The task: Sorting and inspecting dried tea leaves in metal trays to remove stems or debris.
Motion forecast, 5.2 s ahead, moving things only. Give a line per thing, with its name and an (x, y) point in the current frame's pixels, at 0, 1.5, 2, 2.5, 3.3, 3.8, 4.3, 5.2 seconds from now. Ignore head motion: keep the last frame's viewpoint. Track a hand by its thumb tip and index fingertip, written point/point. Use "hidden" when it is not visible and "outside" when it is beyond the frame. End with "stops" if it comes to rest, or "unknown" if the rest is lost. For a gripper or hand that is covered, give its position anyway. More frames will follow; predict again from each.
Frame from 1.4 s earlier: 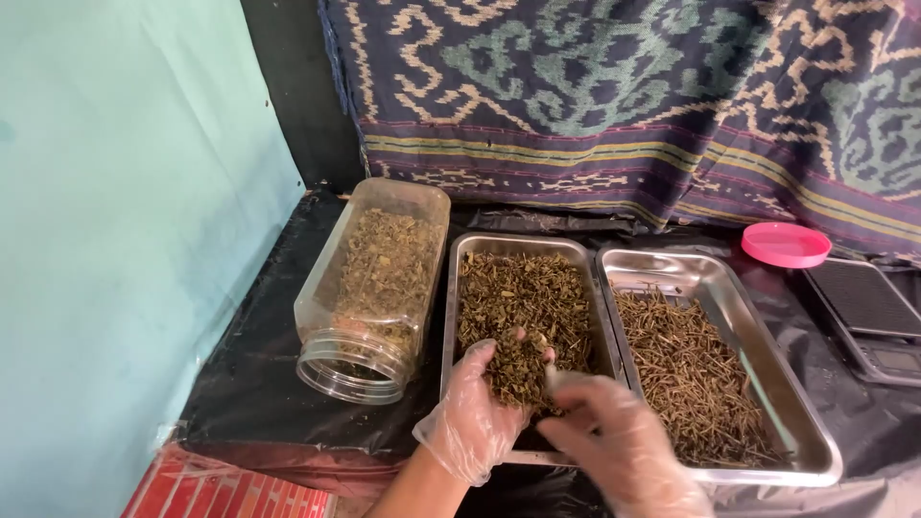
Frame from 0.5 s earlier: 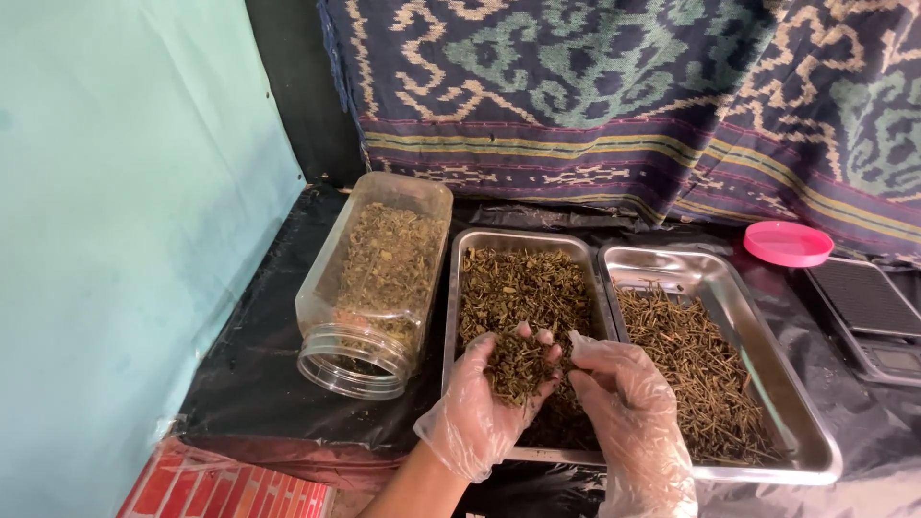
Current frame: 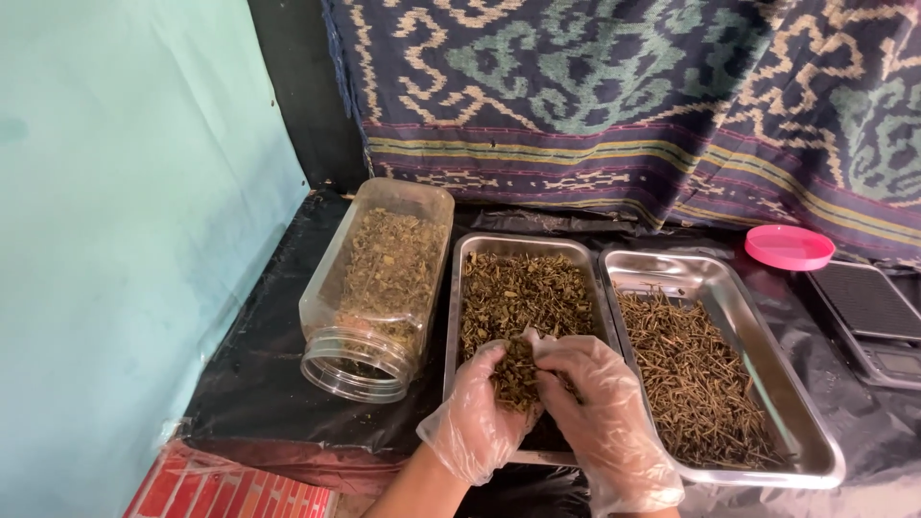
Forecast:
right hand: (539, 381)/(535, 361) (567, 399)/(559, 341) (541, 375)/(533, 356) (621, 367)/(627, 338) (549, 368)/(543, 349) (573, 368)/(564, 347) (653, 358)/(672, 333) (541, 368)/(530, 347)

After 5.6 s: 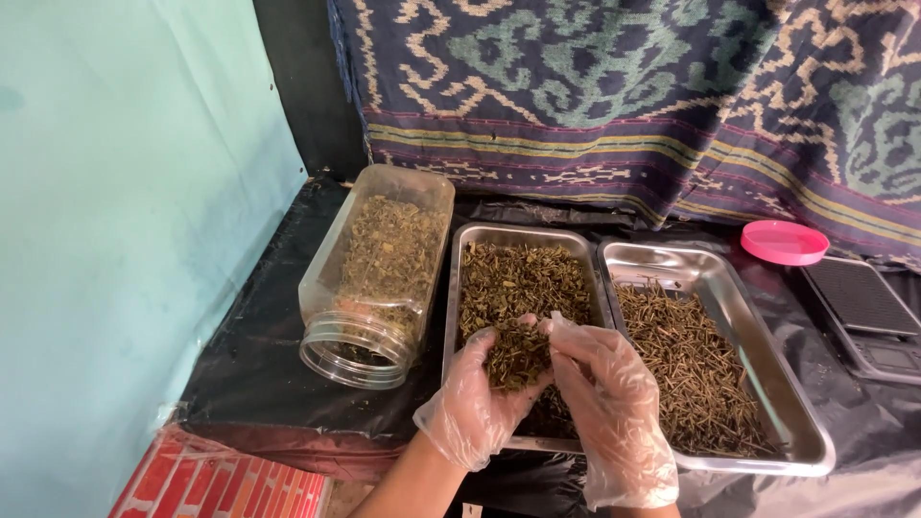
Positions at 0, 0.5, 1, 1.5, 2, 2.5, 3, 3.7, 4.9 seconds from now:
left hand: (489, 330)/(504, 330) (496, 329)/(525, 326) (495, 330)/(515, 327) (502, 331)/(533, 323) (496, 334)/(528, 323) (496, 335)/(531, 324) (500, 334)/(531, 324) (501, 337)/(527, 329) (504, 347)/(519, 331)
right hand: (554, 362)/(550, 336) (516, 364)/(510, 343) (566, 357)/(558, 351) (635, 372)/(643, 353) (538, 374)/(536, 364) (567, 367)/(565, 367) (576, 370)/(578, 368) (570, 390)/(554, 386) (510, 401)/(493, 374)

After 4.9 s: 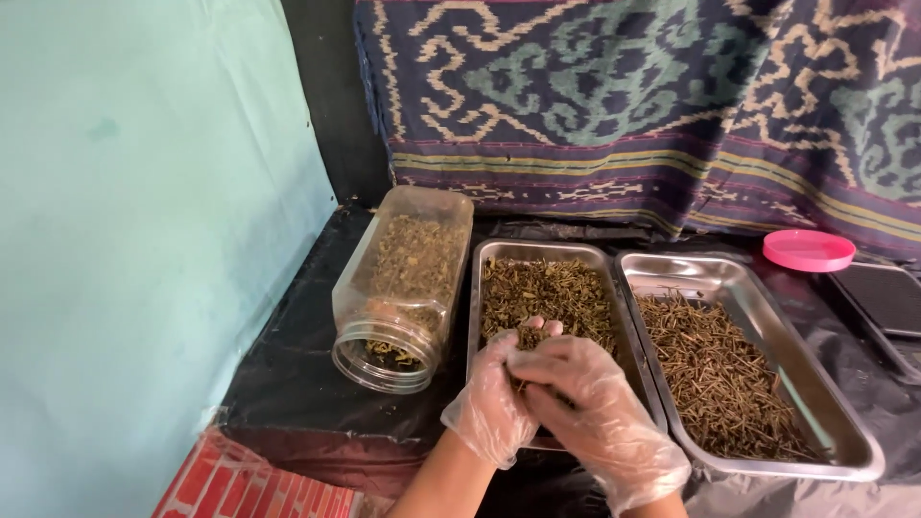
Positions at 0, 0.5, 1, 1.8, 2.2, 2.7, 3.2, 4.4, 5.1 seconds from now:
handful of dried tea leaves: (527, 345) (524, 357) (534, 358) (527, 352) (527, 345) (524, 358) (525, 357) (526, 353) (539, 368)
right hand: (529, 390)/(510, 363) (533, 379)/(524, 369) (706, 379)/(645, 316) (530, 406)/(515, 376) (506, 391)/(491, 372) (538, 373)/(523, 347) (653, 370)/(652, 343) (675, 412)/(673, 379) (561, 386)/(545, 328)

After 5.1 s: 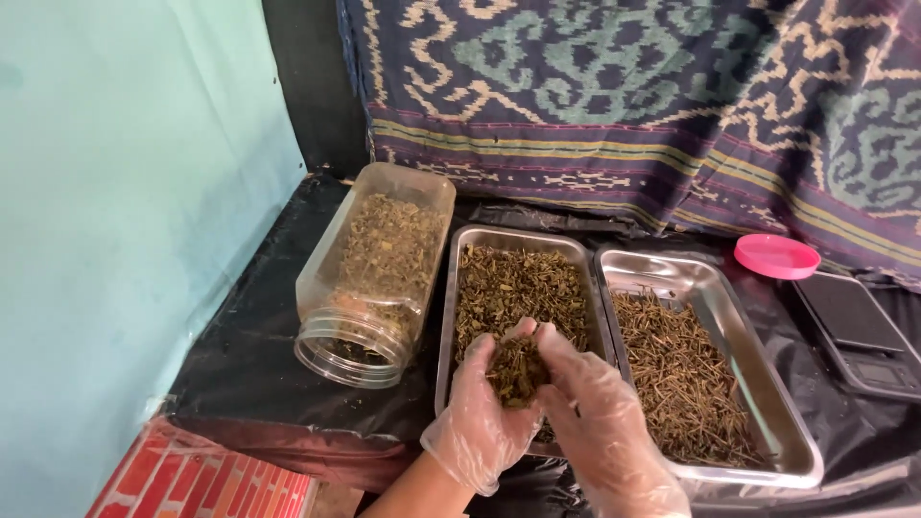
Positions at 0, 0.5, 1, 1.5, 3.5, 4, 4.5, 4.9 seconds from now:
left hand: (490, 336)/(528, 322) (549, 394)/(523, 337) (551, 397)/(548, 348) (542, 405)/(506, 338) (477, 335)/(540, 328) (539, 401)/(509, 336) (485, 331)/(546, 335) (490, 337)/(539, 330)
right hand: (539, 393)/(527, 332) (532, 366)/(509, 332) (551, 360)/(541, 339) (555, 371)/(531, 349) (646, 371)/(633, 345) (538, 372)/(516, 333) (556, 357)/(549, 337) (647, 384)/(655, 356)

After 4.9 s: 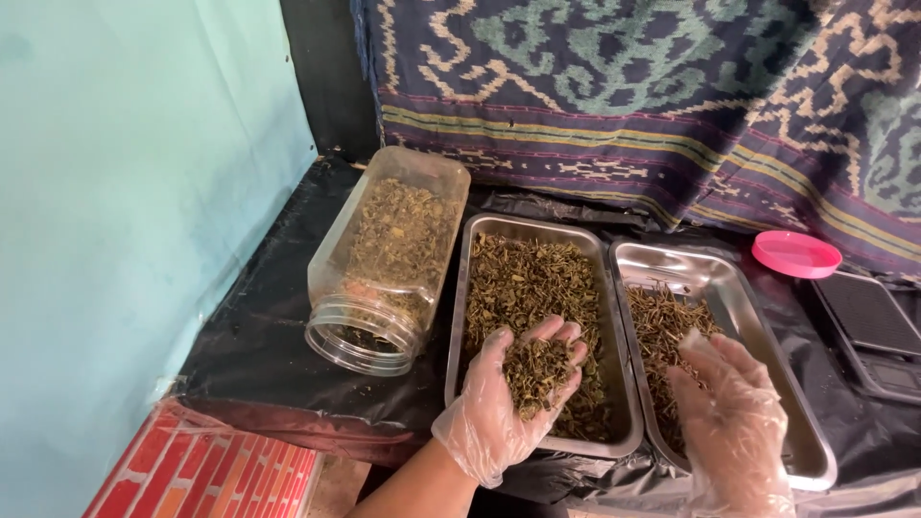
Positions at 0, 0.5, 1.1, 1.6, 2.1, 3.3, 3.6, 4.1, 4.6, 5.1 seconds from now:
left hand: (505, 328)/(556, 322) (531, 350)/(558, 324) (511, 336)/(556, 322) (507, 329)/(550, 323) stops
right hand: (665, 381)/(674, 353) (547, 374)/(532, 348) (544, 374)/(522, 353) (605, 357)/(605, 344) (635, 388)/(643, 354) (646, 372)/(657, 350) (553, 397)/(551, 369) (556, 388)/(551, 378) (656, 369)/(680, 328) (541, 400)/(522, 361)

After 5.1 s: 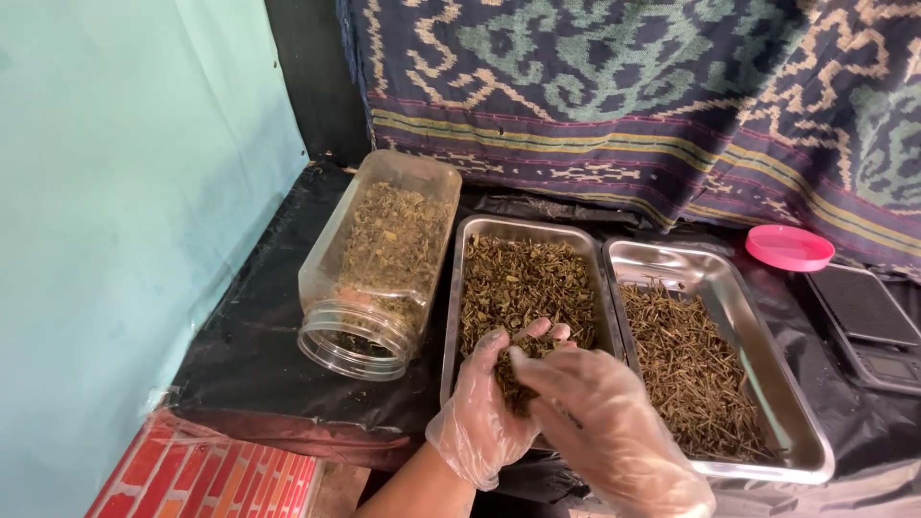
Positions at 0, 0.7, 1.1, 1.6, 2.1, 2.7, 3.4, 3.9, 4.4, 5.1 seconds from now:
left hand: (501, 332)/(545, 325) (504, 333)/(548, 323) (537, 389)/(526, 326) (544, 392)/(512, 335) (520, 338)/(547, 328) (545, 396)/(517, 338) (520, 343)/(532, 338) (524, 340)/(554, 334) (512, 334)/(538, 336) (509, 333)/(543, 328)
right hand: (535, 406)/(515, 367) (543, 369)/(535, 365) (558, 372)/(550, 339) (567, 370)/(559, 360) (684, 370)/(689, 360) (539, 350)/(527, 326) (581, 325)/(578, 333) (602, 338)/(612, 284) (536, 367)/(525, 343) (636, 369)/(648, 317)

